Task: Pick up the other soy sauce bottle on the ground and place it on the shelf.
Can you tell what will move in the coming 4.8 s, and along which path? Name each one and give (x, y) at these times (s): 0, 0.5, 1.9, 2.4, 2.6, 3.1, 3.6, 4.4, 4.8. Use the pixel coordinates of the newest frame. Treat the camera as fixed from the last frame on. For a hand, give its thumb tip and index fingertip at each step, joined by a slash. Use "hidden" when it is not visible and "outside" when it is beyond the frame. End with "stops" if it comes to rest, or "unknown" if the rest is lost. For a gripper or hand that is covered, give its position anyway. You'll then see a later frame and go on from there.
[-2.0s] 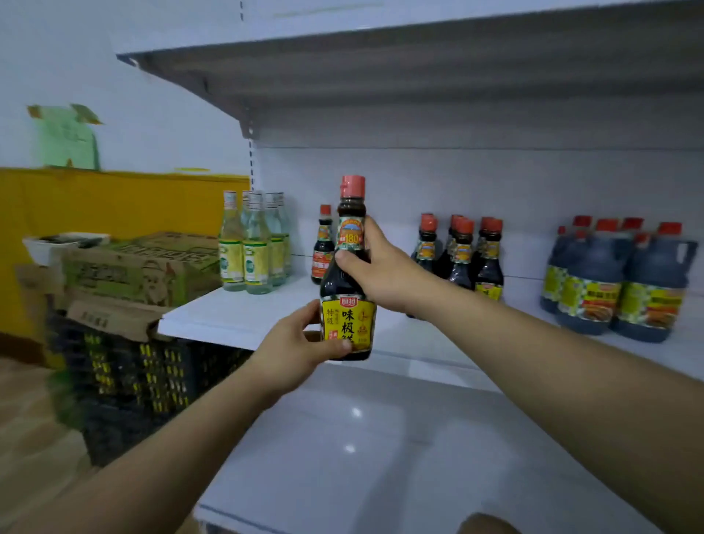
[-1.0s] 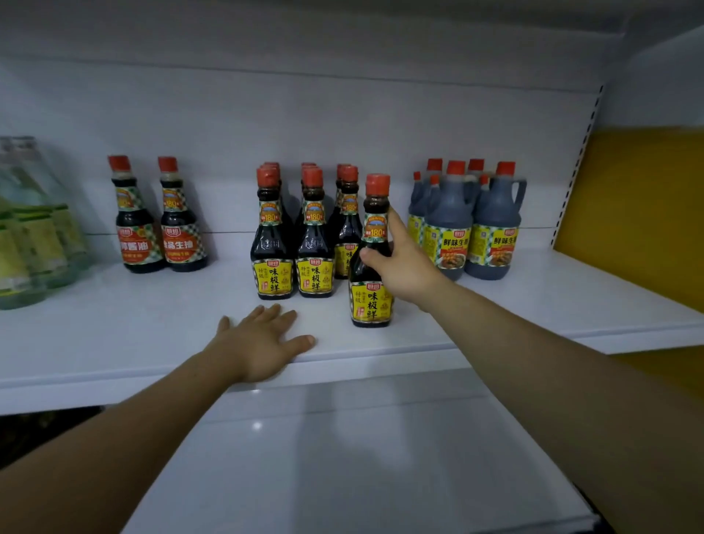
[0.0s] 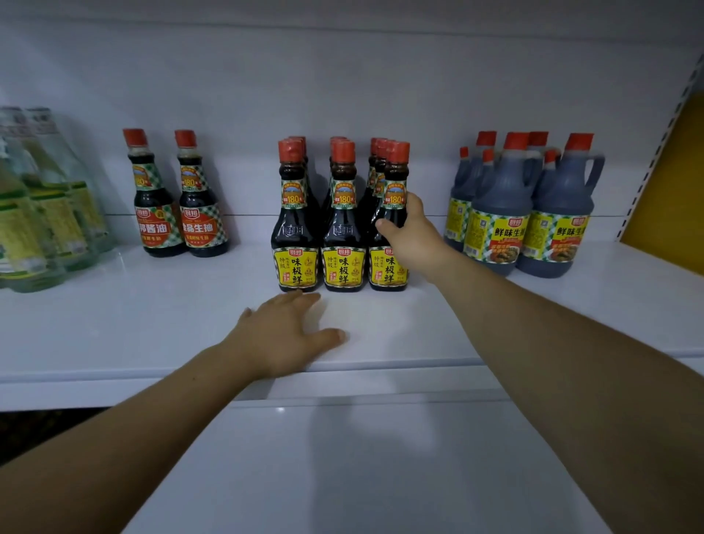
left hand: (342, 326)/(321, 286) (331, 264)/(290, 232) outside unknown
right hand: (382, 218)/(398, 192) (356, 220)/(398, 179) outside outside outside outside outside unknown

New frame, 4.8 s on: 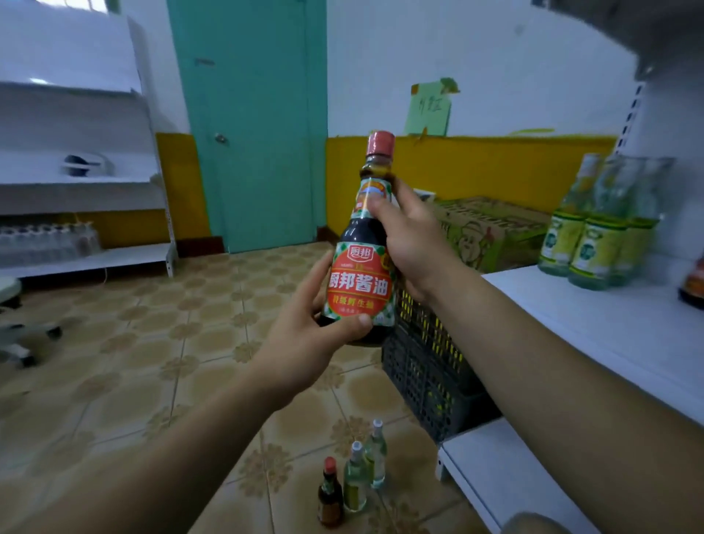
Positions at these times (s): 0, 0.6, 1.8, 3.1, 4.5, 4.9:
red-label soy sauce bottle: (365, 248) (518, 207) outside outside outside outside
left hand: (371, 325)/(342, 246) (535, 303)/(480, 206) outside/(694, 310) (672, 348)/(653, 320) (665, 341)/(644, 315) (555, 323)/(538, 284)
right hand: (365, 194)/(364, 177) (490, 175)/(513, 141) outside outside outside (605, 255)/(643, 242)

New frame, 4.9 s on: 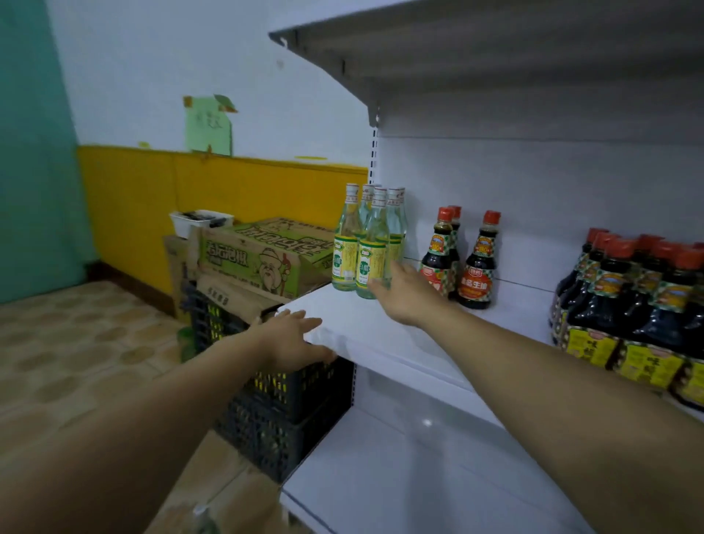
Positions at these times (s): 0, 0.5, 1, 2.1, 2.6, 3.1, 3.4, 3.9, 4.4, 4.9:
red-label soy sauce bottle: hidden outside outside outside (14, 376) (90, 265) (130, 246) (221, 218) (380, 259) (591, 313)
left hand: (340, 353)/(322, 312) (143, 530)/(114, 473) outside outside (64, 476)/(18, 394) (52, 427)/(83, 313) (184, 382)/(94, 289) (242, 361)/(171, 236) (379, 373)/(349, 262) (593, 424)/(560, 314)
right hand: (367, 277)/(390, 260) (179, 416)/(205, 366) outside (68, 482)/(67, 459) outside/(1, 212) (46, 177)/(60, 166) (82, 171)/(116, 137) (206, 124)/(202, 77) (365, 201)/(392, 147) (589, 265)/(616, 206)

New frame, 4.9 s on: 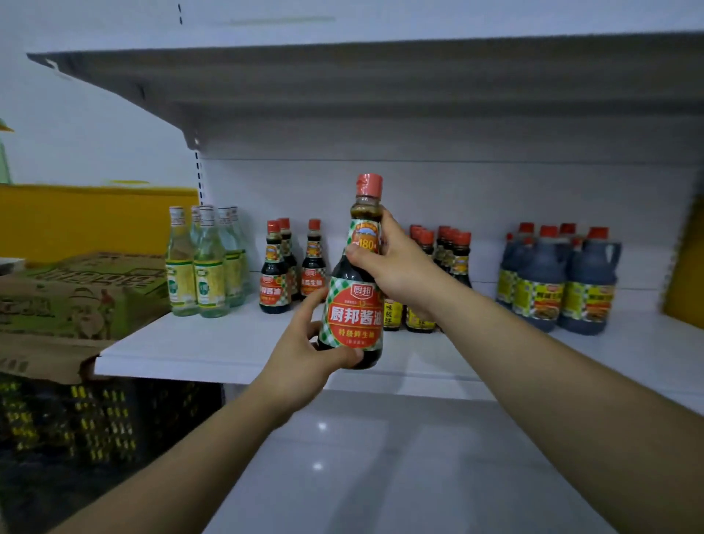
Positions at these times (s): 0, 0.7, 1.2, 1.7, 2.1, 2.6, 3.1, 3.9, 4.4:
red-label soy sauce bottle: (359, 281) (396, 303) (310, 301) (274, 293) (267, 281) (266, 279) (266, 279) (267, 278) (260, 278)
left hand: (361, 352)/(335, 284) (393, 360)/(377, 307) (306, 356)/(294, 301) (253, 329)/(247, 316) (242, 338)/(234, 321) (240, 338)/(233, 322) (241, 338)/(232, 322) (240, 338)/(232, 321) (224, 338)/(214, 317)
right hand: (343, 248)/(355, 207) (383, 269)/(394, 246) (302, 276)/(316, 245) (261, 279)/(278, 247) (255, 271)/(270, 259) (253, 269)/(269, 257) (251, 269)/(269, 256) (254, 269)/(273, 257) (248, 262)/(269, 256)

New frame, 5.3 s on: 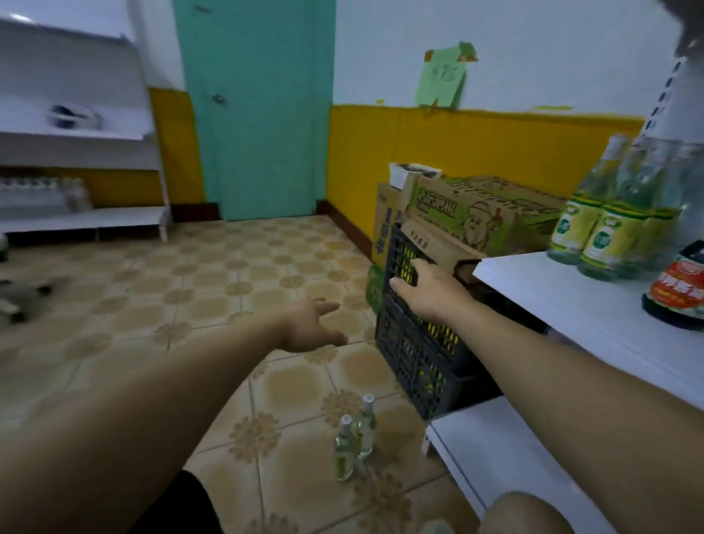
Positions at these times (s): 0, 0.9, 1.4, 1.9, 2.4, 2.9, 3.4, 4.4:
clear white vinegar bottle: (344, 450) (336, 437) (345, 408) (361, 273) (399, 162) (503, 100) (646, 125) (571, 209)
left hand: (351, 335)/(339, 298) (334, 449)/(324, 425) (341, 435)/(336, 402) (357, 339)/(353, 279) (402, 258)/(367, 187) (444, 242)/(430, 162) (543, 257)/(543, 172) (535, 280)/(519, 252)
right hand: (390, 274)/(412, 256) (335, 431)/(339, 406) (349, 379)/(351, 371) (387, 214)/(385, 204) (395, 135)/(409, 114) (458, 82)/(463, 68) (569, 113)/(603, 65) (565, 209)/(615, 179)

